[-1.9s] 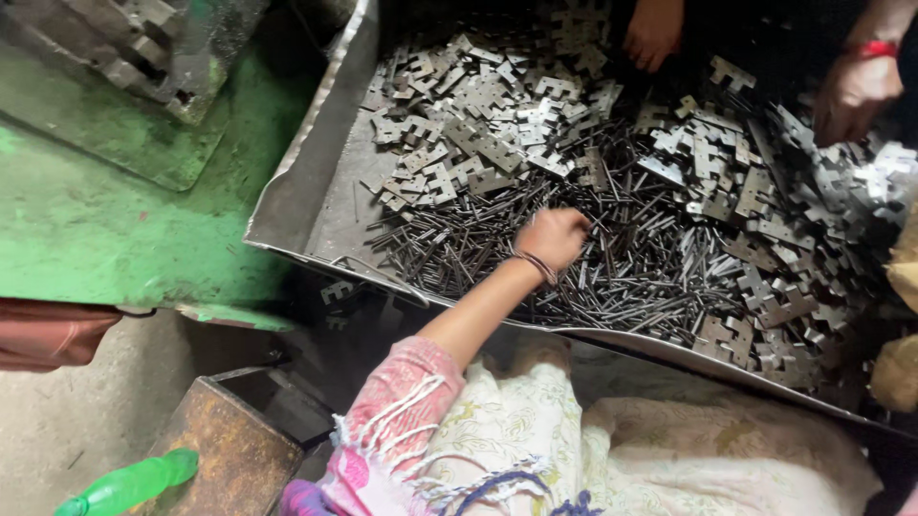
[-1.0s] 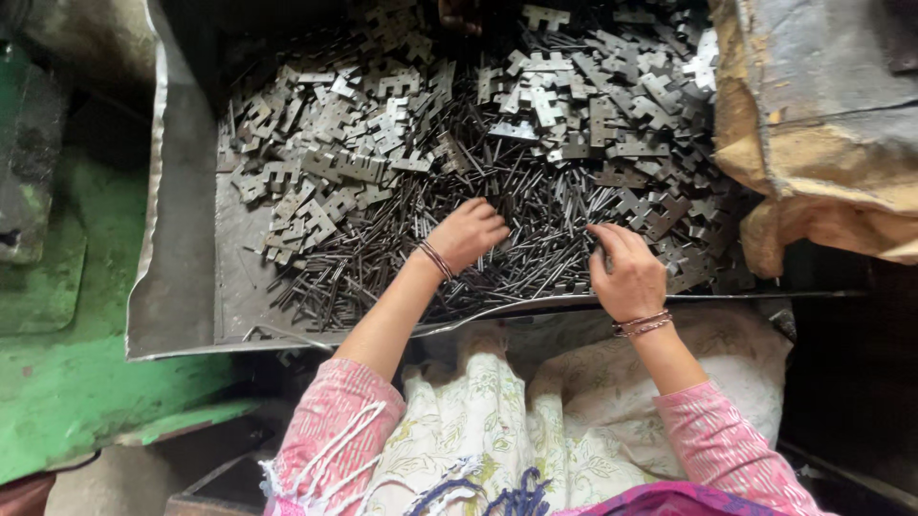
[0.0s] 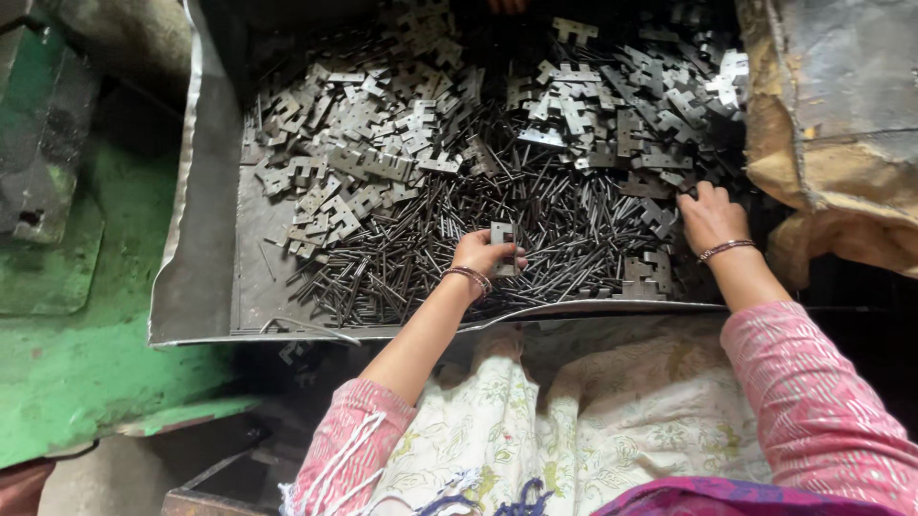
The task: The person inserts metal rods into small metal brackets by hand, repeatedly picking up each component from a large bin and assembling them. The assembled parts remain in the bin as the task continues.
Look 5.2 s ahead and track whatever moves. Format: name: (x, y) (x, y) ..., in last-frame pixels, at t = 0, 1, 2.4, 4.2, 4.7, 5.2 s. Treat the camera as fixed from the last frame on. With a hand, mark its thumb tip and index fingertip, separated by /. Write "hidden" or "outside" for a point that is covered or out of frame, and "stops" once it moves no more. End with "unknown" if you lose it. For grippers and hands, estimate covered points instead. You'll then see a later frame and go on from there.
notched metal hinge bracket: (502, 247) (505, 236) (504, 240) (547, 194) hidden hidden
notched metal hinge bracket: hidden (595, 220) (573, 233) (553, 200) hidden hidden
left hand: (512, 246)/(511, 240) (508, 237)/(511, 229) (498, 220)/(509, 226) (470, 219)/(470, 207) (357, 218)/(343, 204) (381, 194)/(383, 177)
right hand: (692, 214)/(687, 207) (609, 249)/(580, 203) (571, 258)/(568, 211) (548, 231)/(554, 195) unknown

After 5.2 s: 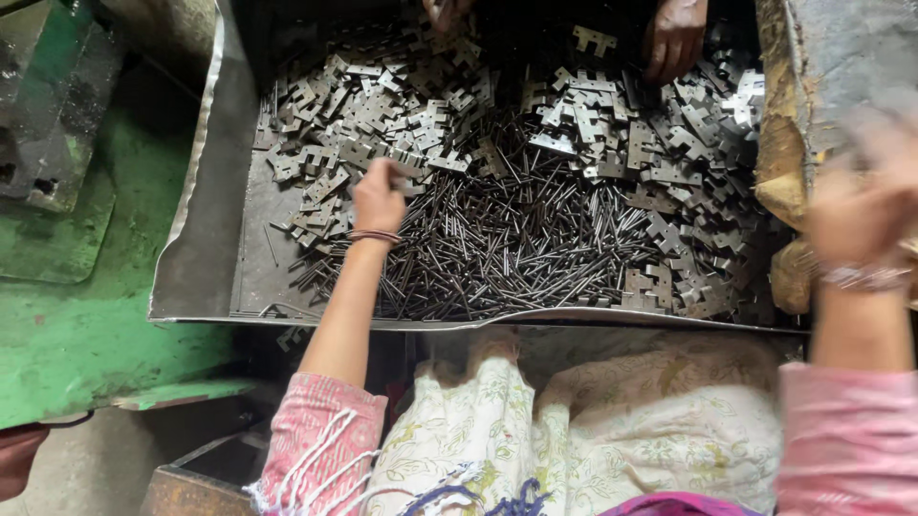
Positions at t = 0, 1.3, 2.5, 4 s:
notched metal hinge bracket: (404, 175) (534, 249) stops
left hand: (395, 188)/(398, 171) (541, 227)/(543, 231) (532, 220)/(541, 234) (533, 231)/(541, 231)
right hand: (789, 185)/(785, 161) (631, 275)/(628, 262) (595, 244)/(581, 223) (546, 244)/(555, 230)

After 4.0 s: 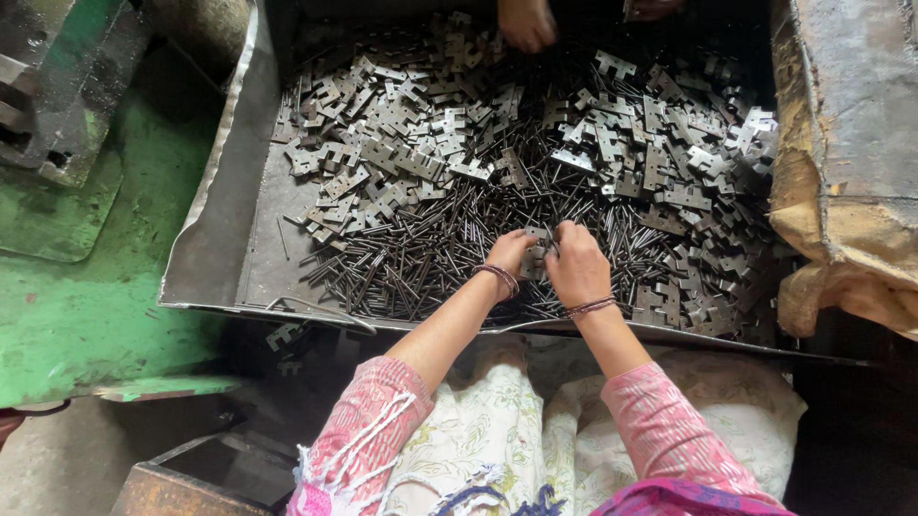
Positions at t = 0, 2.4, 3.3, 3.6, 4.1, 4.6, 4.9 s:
notched metal hinge bracket: hidden hidden hidden hidden (457, 219) (527, 254) (519, 252)
thin metal rod: hidden hidden hidden hidden (618, 260) (546, 264) (539, 257)
left hand: (536, 236)/(543, 237) (361, 200)/(355, 191) (423, 235)/(423, 229) (430, 242)/(429, 226) (464, 224)/(461, 215) (532, 248)/(526, 226) (521, 254)/(521, 234)
right hand: (552, 248)/(561, 235) (735, 180)/(743, 164) (616, 269)/(617, 255) (618, 270)/(619, 255) (618, 268)/(619, 255) (548, 268)/(554, 264) (537, 263)/(548, 266)

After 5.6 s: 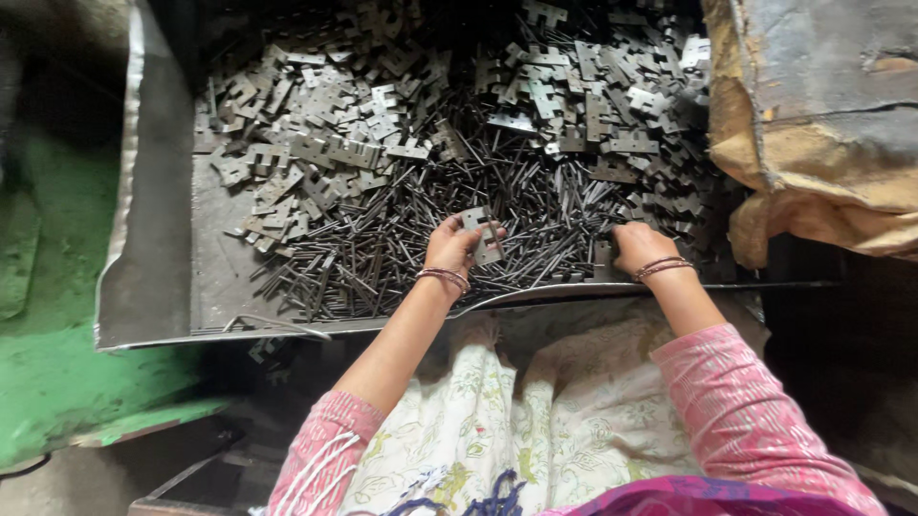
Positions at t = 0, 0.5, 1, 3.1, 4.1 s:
notched metal hinge bracket: (607, 258) (612, 225) (492, 229) hidden hidden
left hand: (479, 233)/(479, 214) (471, 223)/(476, 210) (472, 218)/(485, 214) (309, 205)/(298, 204) (404, 223)/(404, 209)
right hand: (617, 261)/(619, 243) (616, 229)/(622, 220) (497, 219)/(495, 209) (639, 124)/(635, 104) (442, 252)/(437, 245)

